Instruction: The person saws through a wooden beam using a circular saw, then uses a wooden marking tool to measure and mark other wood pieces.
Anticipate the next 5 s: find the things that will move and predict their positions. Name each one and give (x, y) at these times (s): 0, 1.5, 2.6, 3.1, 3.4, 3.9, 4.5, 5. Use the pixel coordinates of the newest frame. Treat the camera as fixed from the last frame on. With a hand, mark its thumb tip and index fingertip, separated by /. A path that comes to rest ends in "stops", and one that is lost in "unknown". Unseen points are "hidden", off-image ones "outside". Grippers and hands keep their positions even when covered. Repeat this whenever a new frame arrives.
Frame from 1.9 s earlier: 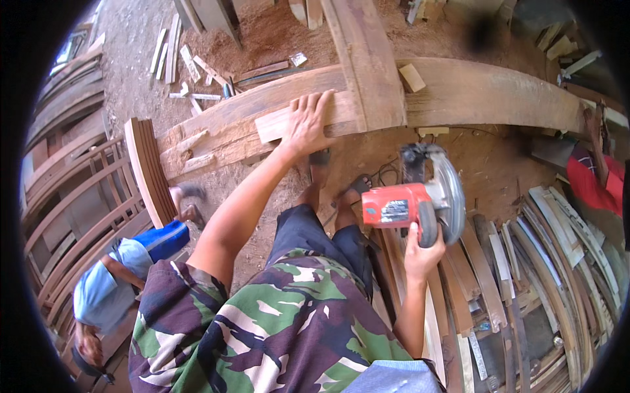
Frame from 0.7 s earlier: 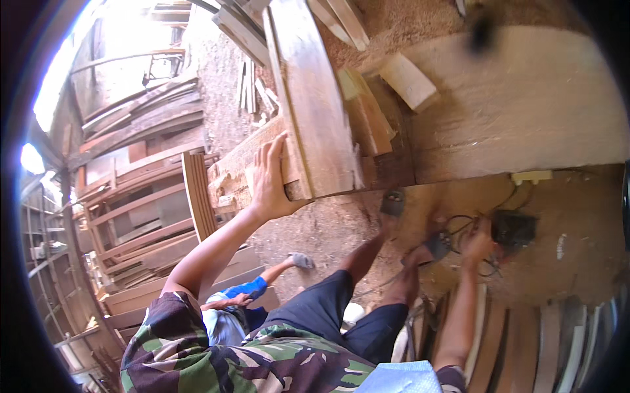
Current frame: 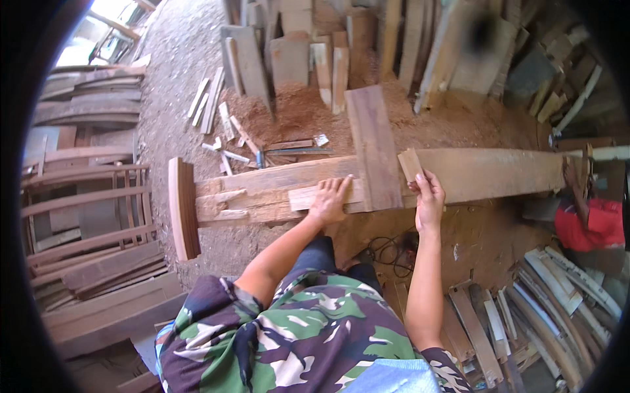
wooden T-shaped saw guide: (374, 147) (499, 211) (459, 174) (421, 120) (441, 144) (482, 207) (475, 239) (467, 233)
short wooden slat: (325, 196) (330, 132) (335, 114) stops
reddish wooden slat: (178, 208) (178, 208) (178, 208) (180, 213) (198, 189) (307, 144) (349, 171) (353, 192)
left hand: (344, 212)/(348, 175) (301, 137)/(289, 104) (266, 159)/(245, 145) (193, 204)/(171, 199) (211, 187)/(196, 170) (322, 147)/(302, 136) (341, 172)/(351, 177) (354, 206)/(354, 182)
right hand: (419, 175)/(418, 168) (471, 281)/(473, 268) (451, 247)/(447, 236) (437, 195)/(433, 188) (450, 216)/(444, 208) (467, 276)/(463, 265) (451, 298)/(450, 287) (448, 292)/(445, 281)

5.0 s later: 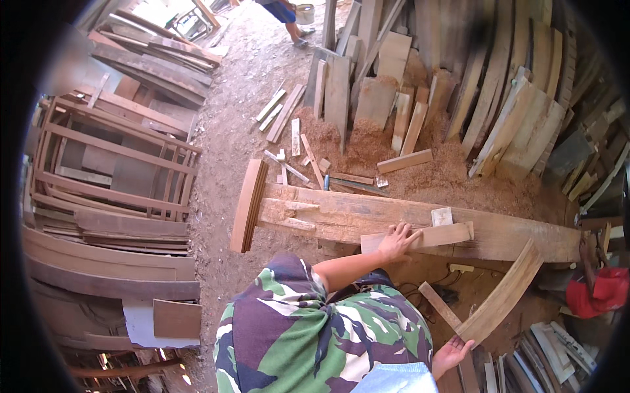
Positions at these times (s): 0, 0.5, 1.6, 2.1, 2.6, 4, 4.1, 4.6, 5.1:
red circular saw: (443, 296) (443, 296) (443, 296) (443, 296) (443, 296) (464, 322) (469, 328) (464, 288) (452, 273)
wooden T-shaped saw guide: (500, 294) (500, 296) (446, 205) (446, 206) (447, 205) (449, 200) stops
reddish wooden slat: (417, 238) (425, 229) (409, 235) (404, 233) stops
left hand: (412, 250)/(418, 230) (412, 243)/(431, 229) (416, 255)/(430, 223) (415, 255)/(427, 221) (416, 257)/(429, 224) (409, 251)/(423, 219) (412, 251)/(427, 222) (423, 253)/(440, 226) (425, 254)/(443, 226)
right hand: (473, 343)/(471, 334) (464, 346)/(466, 339) (449, 243)/(444, 246) (453, 245)/(446, 247) (452, 245)/(443, 249) (461, 328)/(465, 324) (464, 337)/(468, 334) (456, 304)/(463, 300) (445, 290)/(451, 286)

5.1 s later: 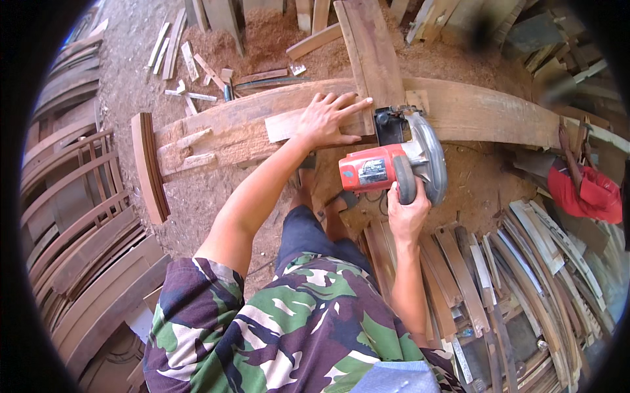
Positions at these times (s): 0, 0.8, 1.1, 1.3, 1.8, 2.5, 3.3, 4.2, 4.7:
red circular saw: (396, 162) (394, 158) (394, 159) (391, 155) (392, 159) (402, 156) (431, 221) (404, 194) (414, 196)
left hand: (358, 138)/(372, 99) (354, 138)/(351, 93) (353, 137)/(351, 92) (356, 137)/(351, 94) (355, 141)/(362, 106) (345, 133)/(350, 104) (342, 137)/(345, 106) (297, 143)/(293, 106) (310, 142)/(311, 108)
right hand: (395, 183)/(402, 177) (383, 178)/(393, 175) (382, 180)/(392, 172) (385, 176)/(394, 168) (388, 178)/(395, 178) (381, 176)/(393, 163) (424, 223)/(432, 220) (386, 189)/(391, 188) (503, 127)/(495, 119)

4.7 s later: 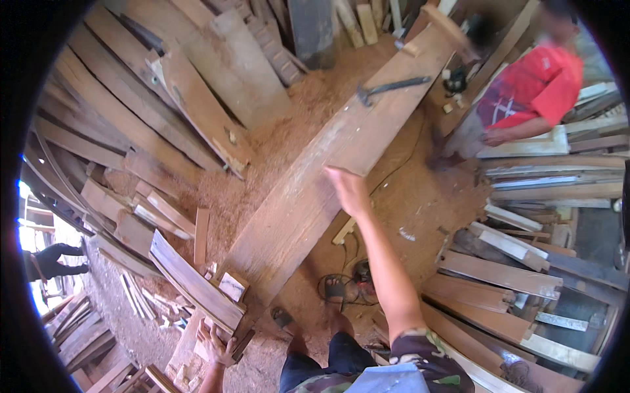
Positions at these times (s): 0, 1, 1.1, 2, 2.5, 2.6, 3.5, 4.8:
long plank with white patches: (472, 368) (472, 368) (472, 368) (472, 368) (472, 368) (474, 363) (462, 382) (497, 331)
left hand: (234, 339)/(212, 320) (235, 334)/(214, 314) (235, 335)/(214, 315) (242, 293)/(222, 274) (227, 317)/(205, 298) (233, 320)/(211, 302) (238, 320)/(216, 300) (239, 321)/(216, 300)
right hand: (336, 176)/(330, 173) (328, 156)/(325, 149) (325, 157)/(323, 149) (497, 342)/(510, 344) (515, 391)/outside outside outside/(532, 392) (567, 347)/(564, 341)

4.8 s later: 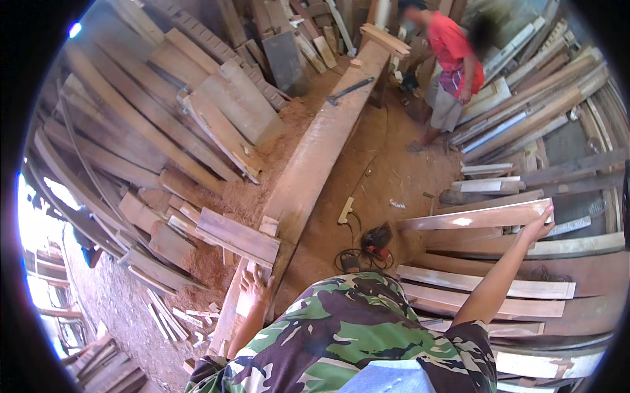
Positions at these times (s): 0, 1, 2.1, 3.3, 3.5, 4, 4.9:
red circular saw: (376, 243) (376, 243) (376, 243) (385, 237) (389, 232) (353, 236) (296, 263)
long plank with white patches: (475, 216) (494, 234) (464, 255) hidden hidden hidden hidden
left hand: (274, 279)/(253, 264) (272, 283)/(253, 267) (276, 280)/(258, 266) (267, 303)/(239, 290) (277, 285)/(257, 272) (277, 279)/(259, 266) (279, 276)/(260, 263)
right hand: (551, 205)/(549, 209) (571, 240)/(567, 242) (415, 265)/(418, 260) (386, 244)/(385, 238) (394, 231)/(393, 226) (367, 238)/(366, 231) (311, 273)/(310, 261)

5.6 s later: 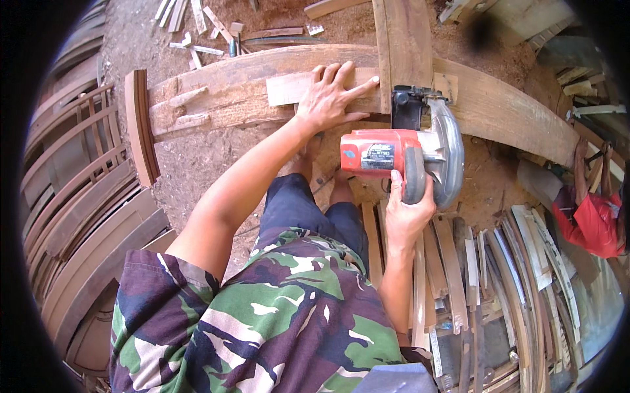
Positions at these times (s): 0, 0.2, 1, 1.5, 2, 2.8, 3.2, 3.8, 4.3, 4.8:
red circular saw: (406, 150) (406, 146) (407, 119) (410, 104) (407, 84) (438, 190) (430, 175) (414, 151) stops
small square wooden block: (446, 87) (446, 87) (446, 87) (446, 87) (446, 87) (446, 87) (446, 87) (446, 87) (460, 76) hidden
left hand: (365, 114)/(378, 81) (365, 113)/(379, 81) (360, 104)/(380, 83) (358, 106)/(374, 81) (361, 116)/(359, 79) (348, 114)/(355, 77) (304, 109)/(302, 60) (293, 111)/(294, 64) (362, 114)/(372, 75) (372, 115)/(382, 79)
right hand: (395, 171)/(409, 168) (397, 166)/(407, 168) (403, 140)/(411, 146) (405, 123)/(413, 126) (403, 99)/(412, 101) (436, 203)/(444, 200) (422, 165)/(426, 163) (399, 147)/(404, 142) (448, 78)/(462, 66) (432, 98)/(457, 104)

